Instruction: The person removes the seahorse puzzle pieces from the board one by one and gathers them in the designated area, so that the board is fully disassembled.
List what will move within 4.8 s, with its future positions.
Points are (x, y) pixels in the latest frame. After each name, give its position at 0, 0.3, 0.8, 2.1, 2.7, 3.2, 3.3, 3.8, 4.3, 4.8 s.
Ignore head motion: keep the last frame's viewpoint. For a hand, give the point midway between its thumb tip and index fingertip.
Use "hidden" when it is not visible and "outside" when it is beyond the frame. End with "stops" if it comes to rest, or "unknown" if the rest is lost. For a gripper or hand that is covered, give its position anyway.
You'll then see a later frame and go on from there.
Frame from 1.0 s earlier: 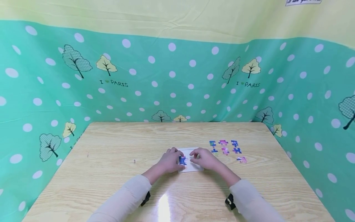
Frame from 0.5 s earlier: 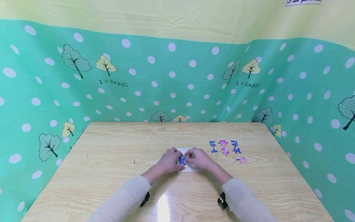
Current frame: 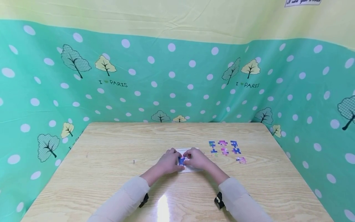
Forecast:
blue, pink and white puzzle piece: (182, 160) (182, 160) (182, 159) (182, 159) (184, 157) (190, 157) (191, 157) (200, 157) (205, 157) (211, 157)
right hand: (181, 161) (181, 162) (182, 161) (183, 158) (185, 156) (190, 156) (192, 156) (200, 155) (206, 155) (212, 156)

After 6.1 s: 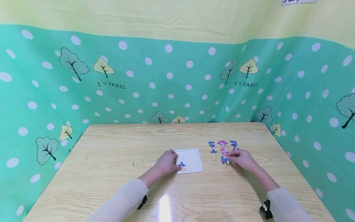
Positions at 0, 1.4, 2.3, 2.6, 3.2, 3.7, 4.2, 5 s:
right hand: (226, 158) (227, 162) (228, 161) (228, 161) (224, 159) (214, 158) (199, 161) (185, 165)

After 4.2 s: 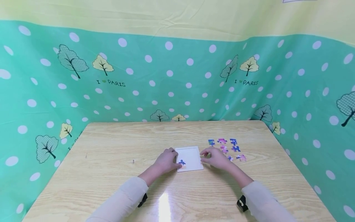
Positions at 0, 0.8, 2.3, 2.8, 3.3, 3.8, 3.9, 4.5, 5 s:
blue and pale orange corner puzzle piece: (182, 163) (182, 163) (182, 164) (181, 163) (182, 162) (189, 160) (190, 160) (195, 160) (199, 159)
right hand: (199, 159) (185, 163) (180, 166) (180, 166) (181, 164) (186, 163) (187, 162) (193, 162) (197, 161)

